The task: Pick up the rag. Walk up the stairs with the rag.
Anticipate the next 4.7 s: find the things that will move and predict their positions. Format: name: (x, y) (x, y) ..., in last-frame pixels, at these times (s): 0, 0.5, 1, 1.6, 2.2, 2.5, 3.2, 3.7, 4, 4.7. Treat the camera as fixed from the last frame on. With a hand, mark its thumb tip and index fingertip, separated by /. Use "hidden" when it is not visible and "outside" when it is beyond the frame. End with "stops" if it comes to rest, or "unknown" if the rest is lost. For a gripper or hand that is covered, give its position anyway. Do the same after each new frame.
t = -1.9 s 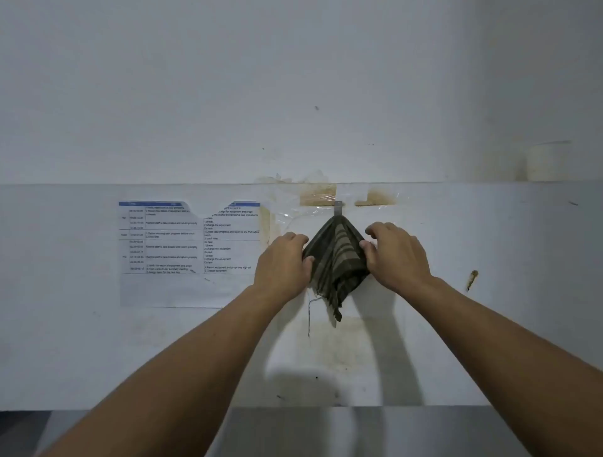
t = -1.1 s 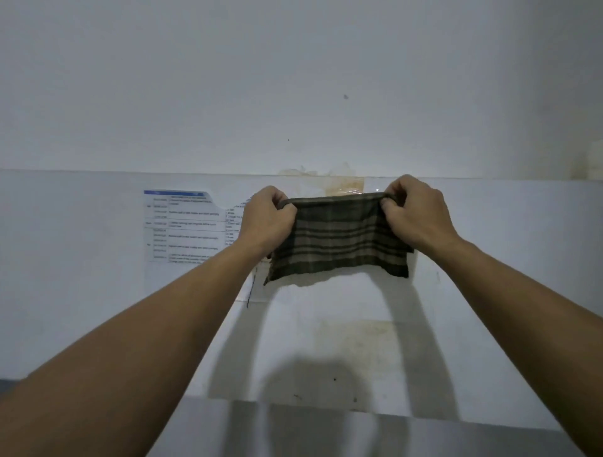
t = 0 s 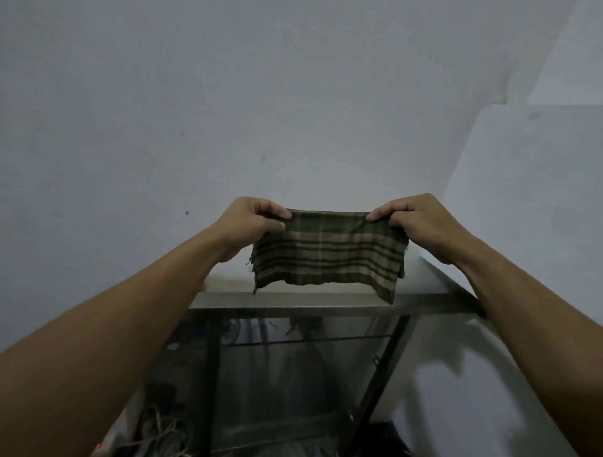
green plaid rag: (328, 248) (111, 278) outside hidden hidden hidden hidden hidden hidden hidden
left hand: (281, 228)/(289, 222) (37, 298)/(36, 265) unknown
right hand: (393, 220)/(369, 223) (161, 258)/(148, 236) outside unknown

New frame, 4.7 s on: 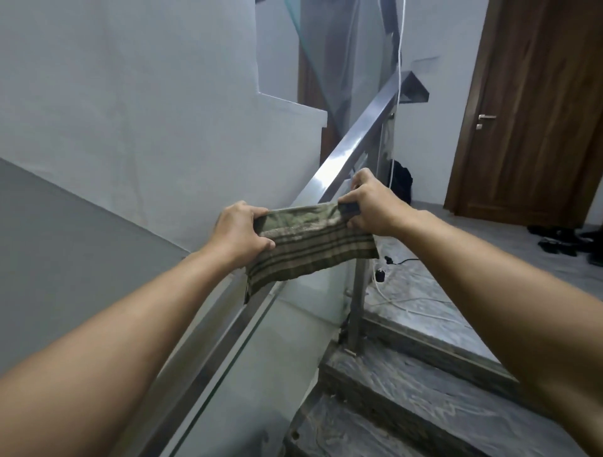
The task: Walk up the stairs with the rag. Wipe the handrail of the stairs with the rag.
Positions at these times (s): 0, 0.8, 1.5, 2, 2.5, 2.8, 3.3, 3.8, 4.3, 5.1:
green plaid rag: (309, 242) (314, 200) (315, 192) (309, 203) (291, 231) (266, 265) (176, 394) outside outside hidden
left hand: (276, 241)/(273, 218) (296, 211)/(284, 203) (321, 206)/(310, 182) (314, 214)/(296, 192) (292, 240)/(272, 220) (267, 278)/(243, 254) (172, 416)/(136, 390) outside outside unknown
right hand: (342, 225)/(339, 210) (338, 165)/(315, 165) (327, 177)/(316, 165) (322, 193)/(311, 170) (304, 220)/(289, 194) (281, 253)/(265, 225) (193, 381)/(191, 333) outside outside unknown

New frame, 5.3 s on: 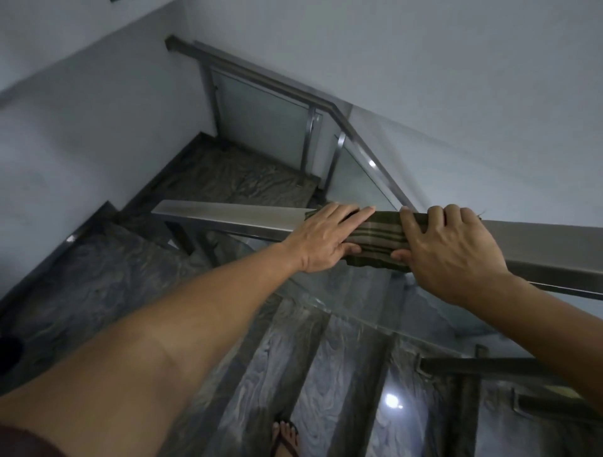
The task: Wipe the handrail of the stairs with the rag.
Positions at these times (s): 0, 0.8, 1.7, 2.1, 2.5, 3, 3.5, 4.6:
green plaid rag: (377, 238) (215, 218) (173, 212) (174, 209) (165, 204) (162, 207) (160, 207) (183, 229)
left hand: (358, 244)/(368, 203) (212, 222)/(220, 196) (166, 217)/(177, 195) (159, 216)/(175, 197) (147, 209)/(165, 194) (154, 210)/(169, 196) (157, 204)/(176, 201) (189, 221)/(189, 230)
right hand: (396, 246)/(415, 209) (205, 220)/(231, 196) (169, 212)/(187, 195) (175, 215)/(194, 200) (168, 215)/(183, 199) (161, 215)/(176, 202) (153, 216)/(159, 209) (177, 231)/(176, 238)

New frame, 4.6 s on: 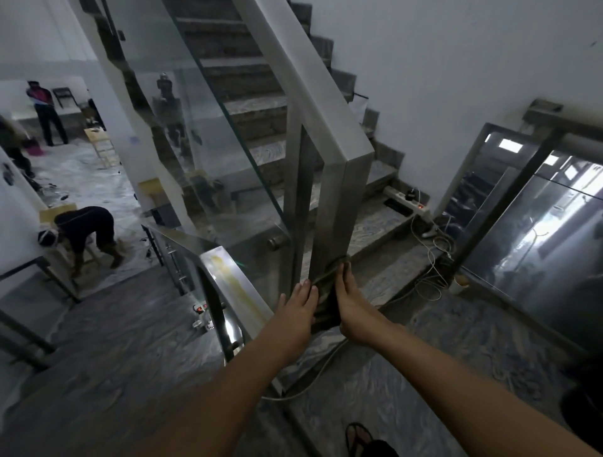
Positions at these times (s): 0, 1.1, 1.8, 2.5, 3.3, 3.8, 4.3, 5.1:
green plaid rag: (326, 297) (311, 314) (290, 323) (263, 324) (239, 286) (236, 288) (259, 325) (306, 324)
left hand: (310, 318)/(314, 281) (296, 333)/(292, 312) (272, 322)/(262, 285) (258, 293)/(250, 264) (242, 259)/(238, 241) (233, 260)/(224, 241) (245, 297)/(232, 270) (298, 352)/(280, 327)
right hand: (340, 317)/(341, 262) (328, 302)/(339, 296) (314, 324)/(309, 297) (276, 341)/(275, 314) (241, 317)/(249, 292) (237, 321)/(240, 281) (275, 351)/(276, 330) (338, 319)/(329, 303)

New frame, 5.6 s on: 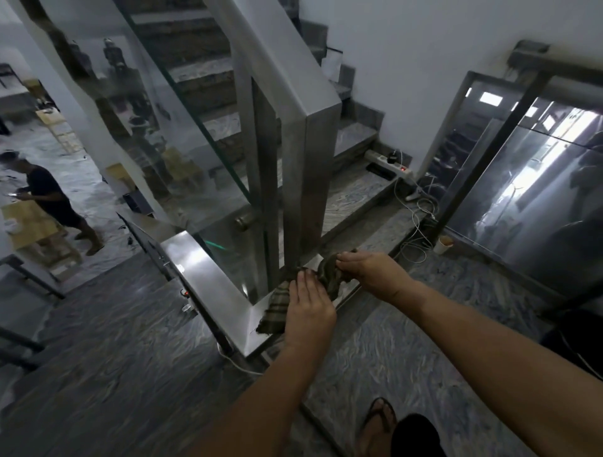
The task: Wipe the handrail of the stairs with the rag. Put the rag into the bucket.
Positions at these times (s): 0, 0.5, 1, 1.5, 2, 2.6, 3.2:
green plaid rag: (311, 290) (373, 260) (468, 200) (556, 150) outside outside outside
left hand: (316, 312)/(308, 301) (355, 258)/(353, 258) (450, 195)/(443, 196) (530, 134)/(527, 141) (586, 122)/(585, 124) outside outside
right hand: (350, 276)/(336, 265) (401, 260)/(396, 257) (498, 204)/(490, 200) (599, 153)/(590, 150) outside outside outside

